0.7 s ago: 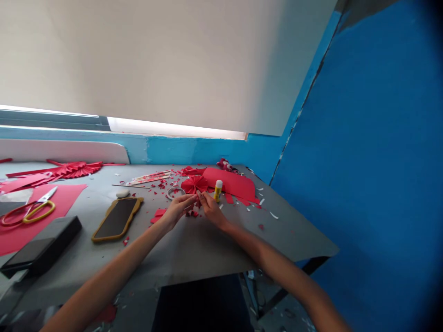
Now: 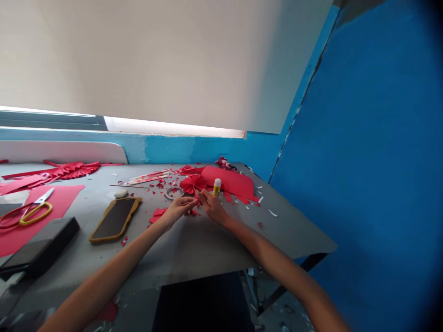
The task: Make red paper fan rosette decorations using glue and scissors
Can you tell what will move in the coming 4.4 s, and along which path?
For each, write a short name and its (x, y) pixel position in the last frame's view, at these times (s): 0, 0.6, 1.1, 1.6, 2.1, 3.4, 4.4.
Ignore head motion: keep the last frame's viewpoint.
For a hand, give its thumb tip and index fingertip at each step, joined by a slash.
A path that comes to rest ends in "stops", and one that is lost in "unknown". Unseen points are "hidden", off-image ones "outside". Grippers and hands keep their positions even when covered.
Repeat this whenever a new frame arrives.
small red paper piece: hidden hidden hidden hidden hidden (159, 206) (177, 191)
left hand: (198, 202)/(201, 203) (195, 208)/(197, 209) (196, 207)/(198, 208) (199, 208)/(200, 208) (196, 207)/(197, 207) (151, 213)/(161, 209) (178, 193)/(177, 194)
right hand: (200, 194)/(200, 202) (196, 204)/(197, 210) (196, 199)/(198, 210) (196, 202)/(197, 209) (195, 202)/(195, 208) (203, 203)/(194, 202) (194, 200)/(191, 196)

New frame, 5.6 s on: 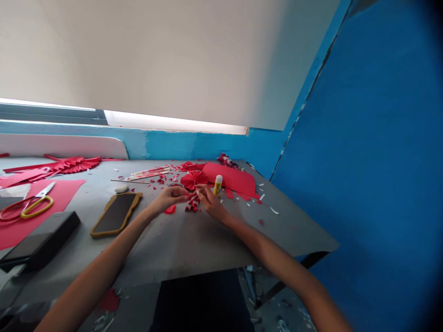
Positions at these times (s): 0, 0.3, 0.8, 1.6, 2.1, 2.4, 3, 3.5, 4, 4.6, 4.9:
left hand: (192, 198)/(189, 197) (194, 204)/(193, 201) (193, 203)/(196, 204) (193, 205)/(196, 205) (192, 206)/(194, 206) (192, 203)/(194, 203) (195, 204)/(197, 205) (195, 205)/(195, 207) (196, 206)/(196, 207) (190, 193)/(189, 193) (190, 190)/(190, 193)
right hand: (199, 193)/(195, 188) (194, 197)/(194, 201) (194, 198)/(196, 203) (194, 200)/(196, 205) (195, 202)/(196, 206) (196, 195)/(198, 204) (197, 199)/(197, 203) (198, 194)/(199, 205) (195, 199)/(198, 205) (199, 197)/(190, 193) (200, 196)/(189, 194)

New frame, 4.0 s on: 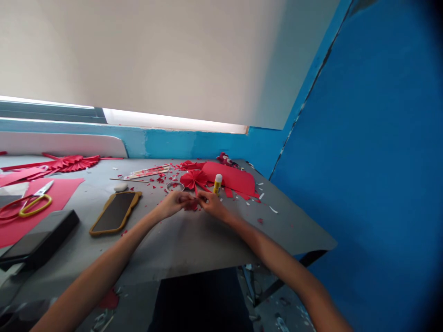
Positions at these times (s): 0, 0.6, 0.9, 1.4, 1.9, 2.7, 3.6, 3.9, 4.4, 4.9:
small red paper piece: (194, 200) (190, 193) (190, 192) (193, 194) (196, 196) (194, 190) (193, 190) (192, 191) (195, 192) (195, 193)
left hand: (196, 205)/(195, 205) (189, 192)/(188, 192) (190, 189)/(190, 191) (192, 196)/(190, 194) (196, 198)/(192, 193) (194, 193)/(192, 190) (191, 189)/(193, 189) (190, 188)/(193, 188) (194, 193)/(195, 192) (194, 193)/(197, 194)
right hand: (195, 198)/(198, 204) (198, 196)/(189, 191) (200, 195)/(189, 193) (197, 191)/(197, 197) (194, 196)/(196, 200) (197, 194)/(194, 192) (198, 195)/(189, 191) (200, 196)/(189, 191) (198, 190)/(195, 199) (196, 192)/(196, 200)

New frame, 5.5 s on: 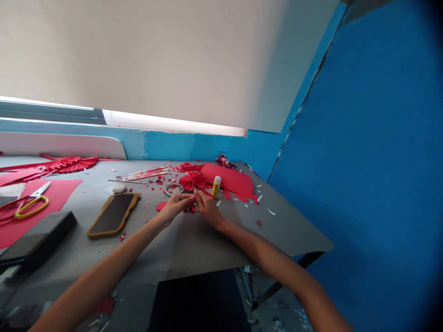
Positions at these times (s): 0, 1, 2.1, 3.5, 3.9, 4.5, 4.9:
small red paper piece: hidden (171, 195) (184, 196) (192, 200) stops
left hand: (196, 198)/(199, 199) (175, 198)/(177, 195) (183, 199)/(186, 196) (192, 200)/(193, 203) (194, 201)/(193, 208) stops
right hand: (196, 195)/(195, 201) (193, 198)/(193, 196) (190, 200)/(187, 194) (193, 197)/(193, 199) (192, 196)/(195, 200) (192, 198)/(195, 205) (192, 198)/(194, 205)

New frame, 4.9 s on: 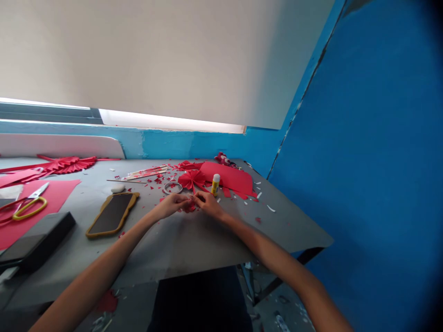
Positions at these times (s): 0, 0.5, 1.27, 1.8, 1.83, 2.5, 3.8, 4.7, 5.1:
left hand: (194, 202)/(192, 209) (194, 201)/(192, 208) (194, 201)/(193, 209) (196, 201)/(192, 208) (196, 201)/(192, 208) (190, 195)/(192, 198) (190, 193)/(192, 196) (194, 199)/(194, 204) (195, 200)/(197, 201)
right hand: (190, 196)/(193, 203) (193, 193)/(196, 202) (193, 192)/(197, 201) (193, 194)/(197, 201) (194, 193)/(197, 201) (195, 195)/(190, 192) (196, 192)/(192, 190) (194, 193)/(195, 200) (195, 195)/(196, 201)

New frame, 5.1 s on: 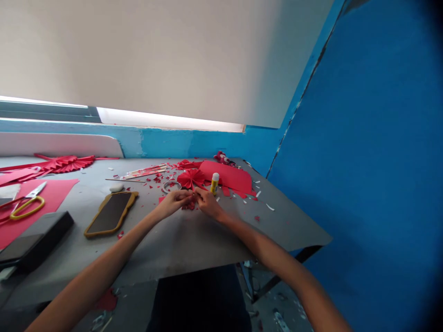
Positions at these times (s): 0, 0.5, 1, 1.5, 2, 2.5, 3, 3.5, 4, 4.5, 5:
left hand: (194, 199)/(196, 200) (195, 196)/(197, 199) (192, 194)/(192, 195) (192, 196)/(194, 196) (190, 194)/(192, 197) (189, 192)/(191, 196) (186, 186)/(188, 191) (190, 191)/(191, 190) (193, 193)/(195, 195) (194, 196)/(194, 199) (196, 200)/(196, 202)
right hand: (195, 194)/(196, 200) (193, 190)/(196, 199) (192, 192)/(192, 193) (193, 192)/(192, 192) (195, 193)/(192, 185) (197, 193)/(190, 185) (196, 197)/(184, 190) (195, 189)/(192, 195) (195, 191)/(196, 199) stops

